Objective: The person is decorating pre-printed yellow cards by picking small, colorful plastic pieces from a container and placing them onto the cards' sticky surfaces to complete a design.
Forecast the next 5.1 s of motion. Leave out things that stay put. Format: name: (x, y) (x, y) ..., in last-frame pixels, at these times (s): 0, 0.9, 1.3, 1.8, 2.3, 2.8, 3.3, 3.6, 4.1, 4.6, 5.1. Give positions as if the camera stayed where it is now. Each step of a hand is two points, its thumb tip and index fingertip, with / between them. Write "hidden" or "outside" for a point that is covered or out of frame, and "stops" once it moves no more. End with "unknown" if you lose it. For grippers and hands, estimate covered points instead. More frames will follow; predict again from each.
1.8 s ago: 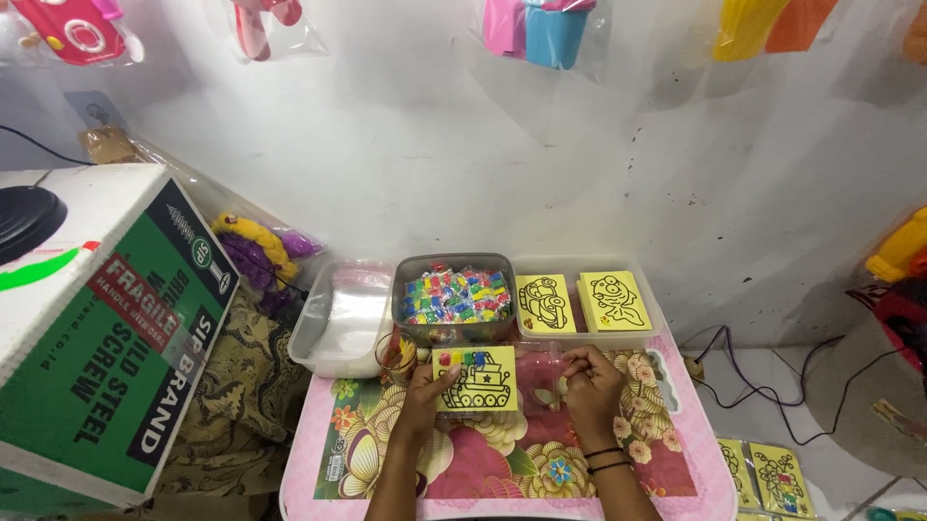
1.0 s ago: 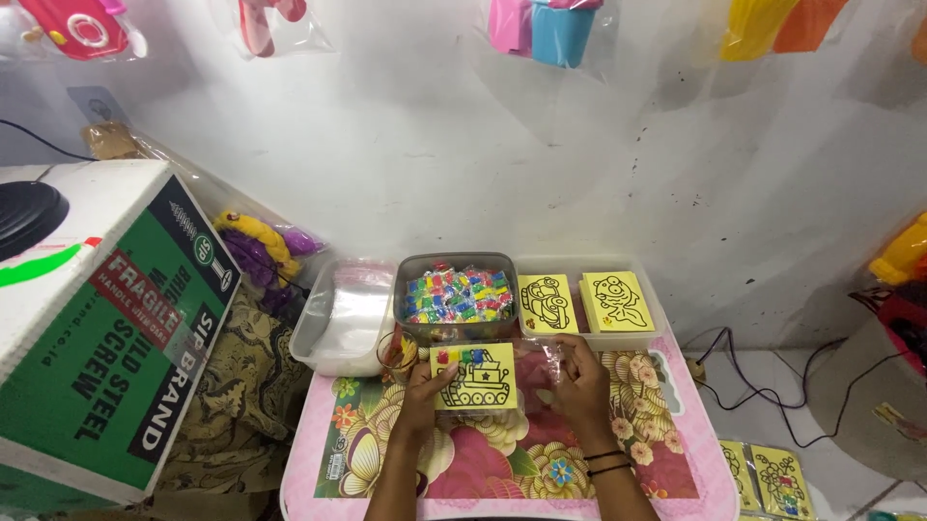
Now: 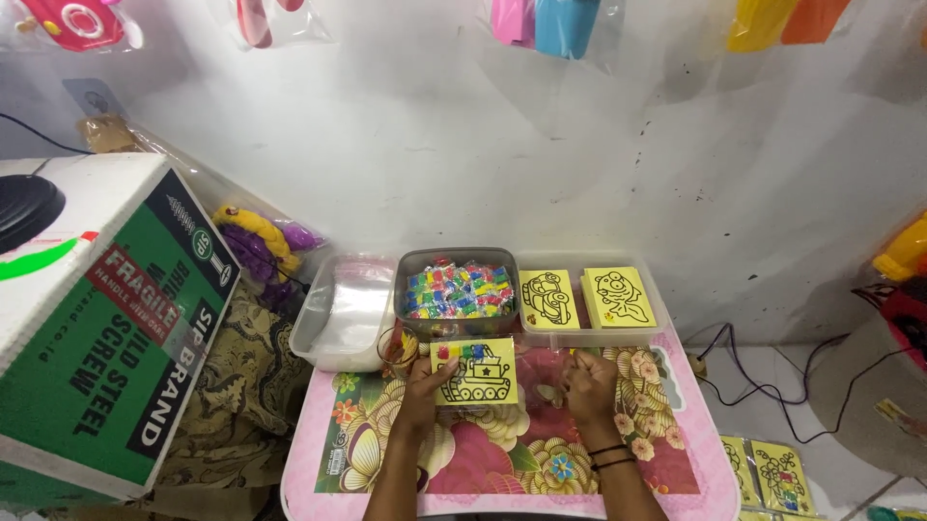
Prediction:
left hand: (457, 361)/(470, 355) (458, 362)/(469, 356) (459, 361)/(471, 361) (460, 362)/(472, 364) (455, 362)/(467, 361) (455, 363)/(461, 359) (456, 359)/(468, 358) (458, 360)/(470, 363) (460, 364)/(443, 379) (460, 367)/(464, 342) (452, 372)/(458, 360)
right hand: (571, 375)/(578, 386) (568, 358)/(559, 359) (579, 356)/(557, 341) (585, 356)/(561, 349) (569, 350)/(570, 353) (576, 355)/(571, 378) (568, 325)/(559, 321) (528, 416)/(502, 364) (411, 341)/(408, 345) (410, 380)/(394, 366) (406, 373)/(398, 371)

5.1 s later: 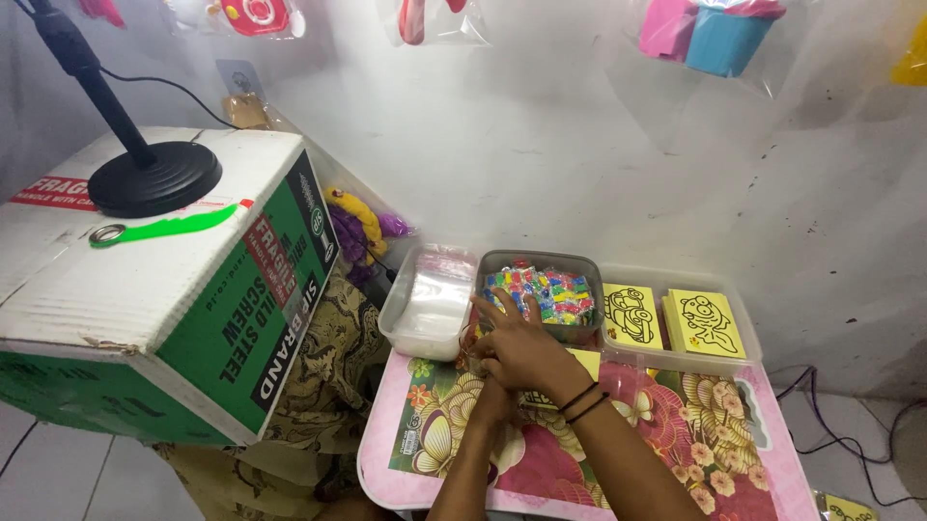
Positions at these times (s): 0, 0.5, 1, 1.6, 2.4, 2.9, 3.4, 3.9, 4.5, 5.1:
left hand: (524, 373)/(529, 361) (518, 372)/(534, 354) (543, 364)/(551, 360) (547, 365)/(557, 360) (542, 368)/(553, 367) stops
right hand: (487, 367)/(478, 364) (488, 365)/(476, 364) (558, 337)/(547, 330) (688, 383)/(683, 382) (677, 384)/(677, 395) (688, 387)/(683, 392) (691, 385)/(685, 383) (685, 390)/(677, 393) stops

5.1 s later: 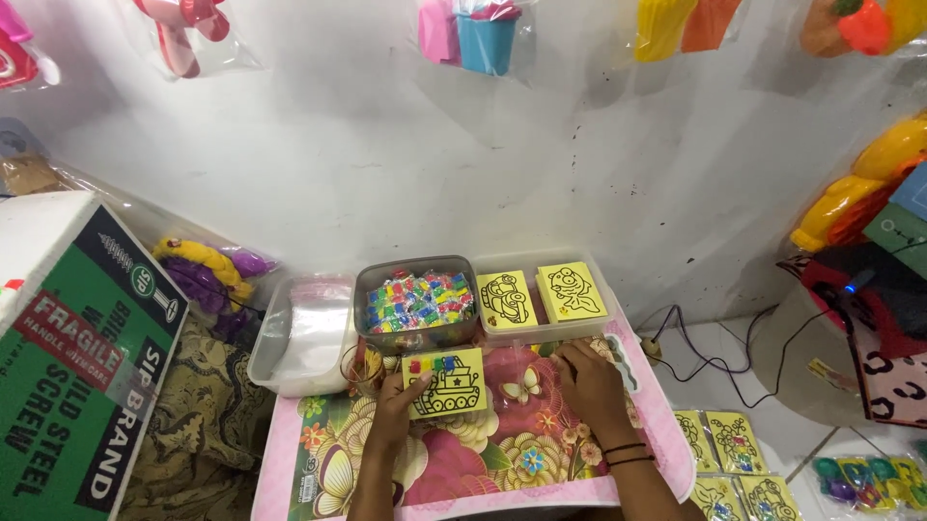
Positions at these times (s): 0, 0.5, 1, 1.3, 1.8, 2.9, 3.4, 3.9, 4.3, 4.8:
right hand: (558, 359)/(556, 362) (558, 357)/(557, 364) (560, 359)/(555, 350) (562, 365)/(559, 334) (545, 375)/(546, 354) (563, 352)/(564, 361) (577, 347)/(574, 344) (574, 348)/(570, 348) (569, 354)/(570, 363) (570, 353)/(573, 367)

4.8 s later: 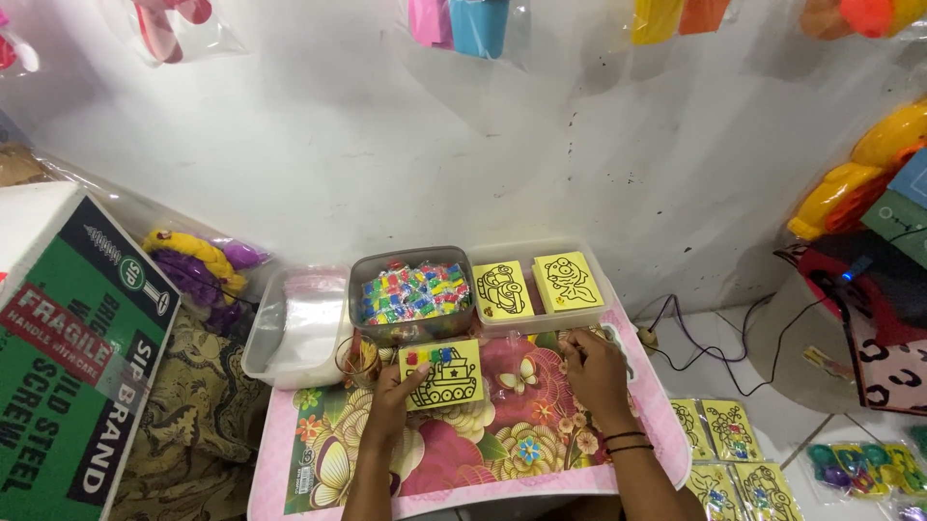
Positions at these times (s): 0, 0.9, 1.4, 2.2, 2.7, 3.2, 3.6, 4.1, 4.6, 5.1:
clear plastic sleeve: (516, 363) (516, 363) (516, 363) (516, 366) (511, 362) (506, 362) (493, 370) stops
right hand: (566, 343)/(570, 357) (559, 345)/(566, 359) (552, 346)/(551, 352) (528, 374)/(524, 368) (517, 369)/(507, 352) (484, 362)/(480, 357) (460, 368)/(460, 375) (479, 369)/(476, 364) (481, 370)/(474, 365) (479, 374)/(468, 369)

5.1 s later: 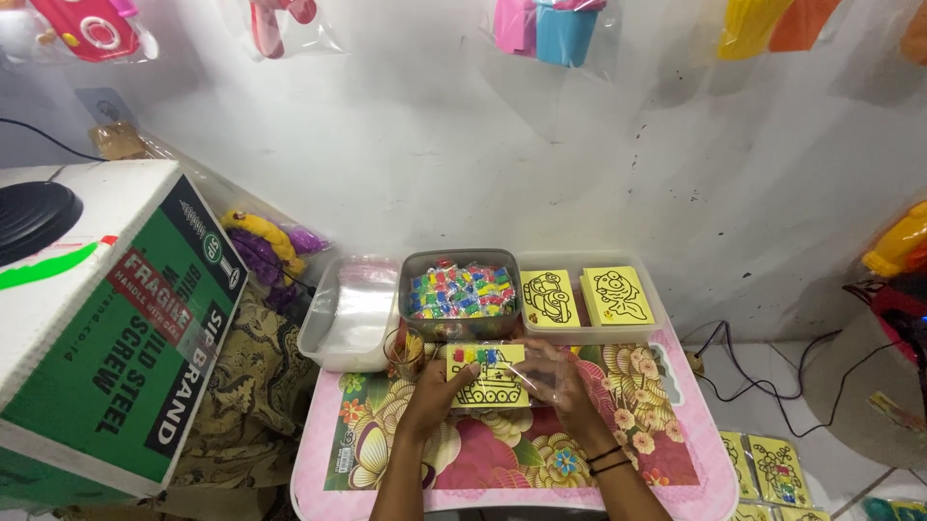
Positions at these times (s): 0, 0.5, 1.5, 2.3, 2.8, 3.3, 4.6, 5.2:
yellow tank card with colorful packet strip: (487, 375) (487, 375) (489, 375) (485, 365) (485, 365) (509, 380) stops
clear plastic sleeve: (533, 376) (530, 376) (527, 378) (526, 359) (517, 360) (513, 372) (503, 374) (505, 378)
left hand: (479, 366)/(480, 378) (481, 366)/(482, 375) (480, 366)/(459, 385) (475, 358)/(485, 364) (476, 359)/(484, 364) (477, 362)/(493, 377) (473, 356)/(479, 370) (478, 357)/(483, 376)
right hand: (522, 378)/(511, 372) (516, 383)/(501, 377) (512, 388)/(497, 381) (530, 372)/(557, 320) (517, 381)/(552, 320) (538, 364)/(579, 316) (527, 369)/(536, 325) (534, 370)/(540, 327)

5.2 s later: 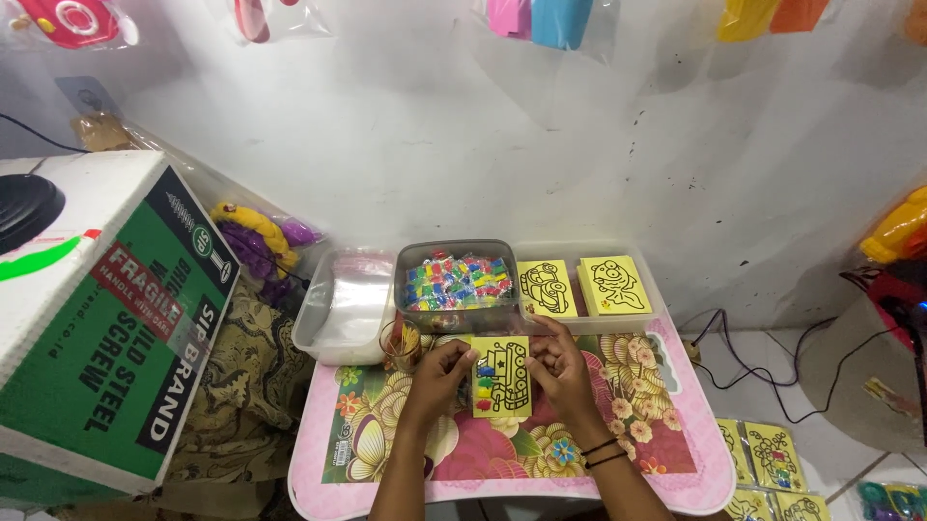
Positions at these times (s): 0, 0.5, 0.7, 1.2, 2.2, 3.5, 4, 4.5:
clear plastic sleeve: (501, 369) (502, 368) (506, 374) (508, 378) (509, 380) (512, 384) (519, 377) (510, 377)
left hand: (473, 348)/(479, 367) (469, 349)/(472, 345) (473, 355)/(472, 339) (472, 354)/(479, 343) (472, 348)/(485, 349) (478, 351)/(477, 370) (478, 352)/(485, 365) (481, 354)/(477, 368)
right hand: (530, 360)/(537, 317) (532, 360)/(538, 318) (533, 360)/(532, 324) (535, 359)/(530, 335) (534, 349)/(530, 348) (537, 345)/(536, 357) (546, 339)/(543, 348) (536, 341)/(534, 350)

